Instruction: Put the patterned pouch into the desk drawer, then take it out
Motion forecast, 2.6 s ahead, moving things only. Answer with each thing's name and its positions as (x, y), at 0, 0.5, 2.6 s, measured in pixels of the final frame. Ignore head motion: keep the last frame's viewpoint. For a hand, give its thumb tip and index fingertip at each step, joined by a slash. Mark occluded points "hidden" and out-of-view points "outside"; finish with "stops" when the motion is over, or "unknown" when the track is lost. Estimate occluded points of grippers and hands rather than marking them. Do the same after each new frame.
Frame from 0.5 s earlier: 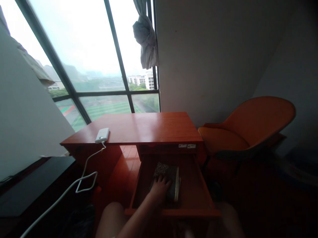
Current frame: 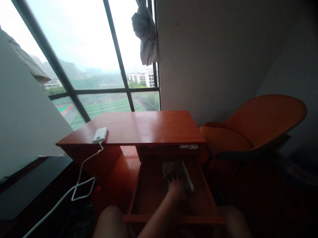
grey patterned cloth pouch: (177, 175) (180, 168) (186, 163)
left hand: (186, 197)/(184, 175) (187, 181)/(185, 166) (196, 173)/(191, 159)

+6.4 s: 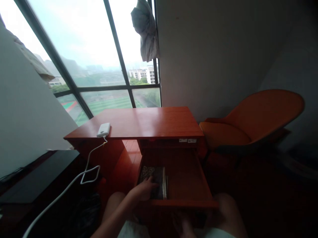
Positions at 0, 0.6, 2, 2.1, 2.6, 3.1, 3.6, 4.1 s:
grey patterned cloth pouch: (154, 182) (162, 180) (161, 180) (154, 180) (160, 180) (192, 181) (188, 170) (186, 155)
left hand: (148, 196)/(159, 187) (158, 190)/(170, 178) (155, 194)/(168, 179) (148, 194)/(162, 179) (155, 193)/(168, 179) (193, 195)/(202, 182) (190, 181)/(195, 167) (186, 158)/(189, 149)
right hand: (183, 205)/(181, 203) (179, 205)/(175, 206) (177, 207)/(179, 209) (177, 210)/(179, 211) (177, 210)/(179, 211) (209, 186)/(206, 187) (215, 192)/(218, 191) (212, 186)/(216, 188)

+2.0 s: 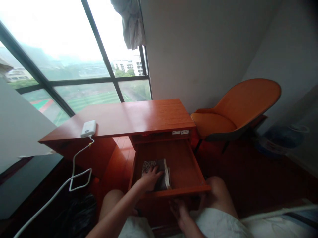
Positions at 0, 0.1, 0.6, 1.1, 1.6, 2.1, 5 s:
grey patterned cloth pouch: (156, 174) (148, 175) (155, 174) (185, 171) (182, 160) (179, 147) (158, 149)
left hand: (151, 188)/(163, 172) (144, 189)/(156, 172) (151, 187)/(163, 172) (187, 183)/(195, 170) (184, 170)/(188, 157) (179, 150)/(181, 141) (156, 153)/(161, 142)
right hand: (173, 196)/(175, 198) (173, 199)/(175, 199) (173, 198)/(175, 199) (201, 173)/(198, 174) (207, 177)/(209, 175) (204, 172)/(207, 173) (205, 168)/(203, 170)

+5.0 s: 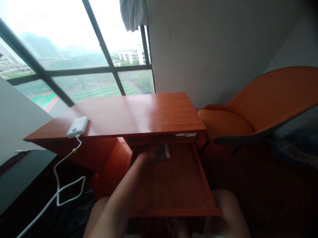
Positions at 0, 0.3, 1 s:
grey patterned cloth pouch: (159, 152) (151, 154) (148, 177)
left hand: (155, 156)/(162, 144) (148, 160)/(155, 147) (142, 190)/(153, 173)

